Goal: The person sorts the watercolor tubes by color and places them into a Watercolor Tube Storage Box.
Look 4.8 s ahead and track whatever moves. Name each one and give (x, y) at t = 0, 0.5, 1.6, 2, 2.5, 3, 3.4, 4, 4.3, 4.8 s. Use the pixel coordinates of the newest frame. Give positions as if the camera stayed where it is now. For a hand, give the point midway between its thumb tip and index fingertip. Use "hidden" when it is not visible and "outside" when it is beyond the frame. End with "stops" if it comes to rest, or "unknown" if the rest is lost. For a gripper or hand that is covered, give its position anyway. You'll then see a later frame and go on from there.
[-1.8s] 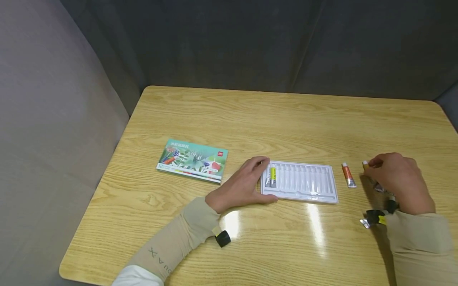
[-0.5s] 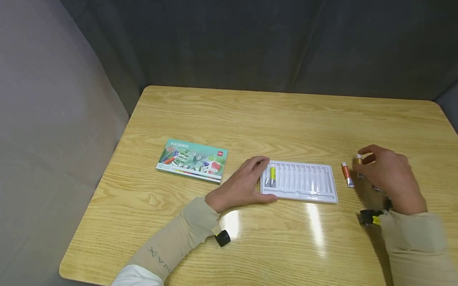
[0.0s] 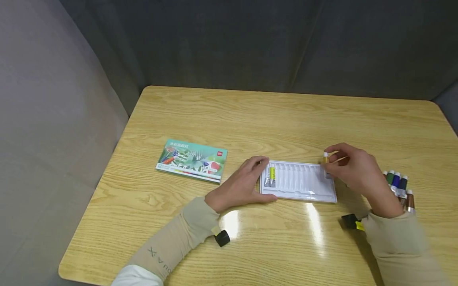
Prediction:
ochre yellow paint tube: (327, 164) (309, 167) (290, 172) (281, 173) (278, 175) stops
right hand: (327, 158) (310, 161) (292, 166) (284, 168) (282, 169) stops

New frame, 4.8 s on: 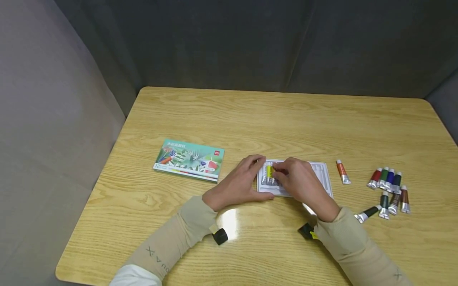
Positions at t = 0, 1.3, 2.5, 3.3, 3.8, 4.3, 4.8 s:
orange paint tube: (342, 171) hidden (343, 171) (338, 159) (318, 159) (295, 169) (282, 172)
right hand: (279, 169) (321, 155) (342, 165) (337, 153) (318, 154) (297, 163) (286, 167)

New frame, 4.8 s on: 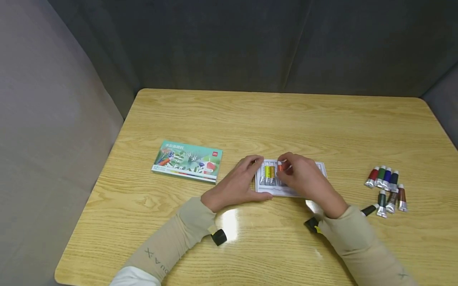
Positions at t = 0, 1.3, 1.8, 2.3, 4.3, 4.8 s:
right hand: (284, 167) (281, 171) (282, 170) (300, 162) unknown

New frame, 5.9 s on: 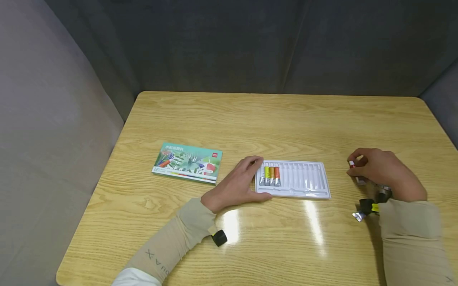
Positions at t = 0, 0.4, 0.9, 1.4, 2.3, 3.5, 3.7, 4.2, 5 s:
crimson red paint tube: (356, 172) (347, 167) (334, 163) (320, 161) (286, 170) (281, 174) stops
right hand: (352, 166) (344, 162) (331, 156) (318, 156) (288, 163) (285, 170) stops

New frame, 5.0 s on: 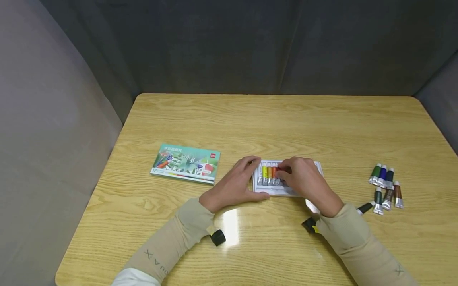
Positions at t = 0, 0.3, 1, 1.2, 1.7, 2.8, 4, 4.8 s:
green paint tube: (376, 173) (376, 173) (376, 173) (376, 173) (376, 173) (376, 173) hidden (363, 171)
right hand: (282, 170) (282, 170) (287, 168) (291, 167) (316, 157) (363, 149) unknown

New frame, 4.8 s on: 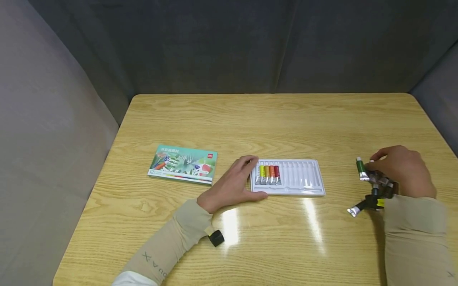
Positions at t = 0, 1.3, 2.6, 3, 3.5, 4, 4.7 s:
bright blue paint tube: (371, 172) (336, 158) (288, 169) (282, 172) stops
right hand: (375, 164) (336, 150) (290, 162) (284, 165) stops

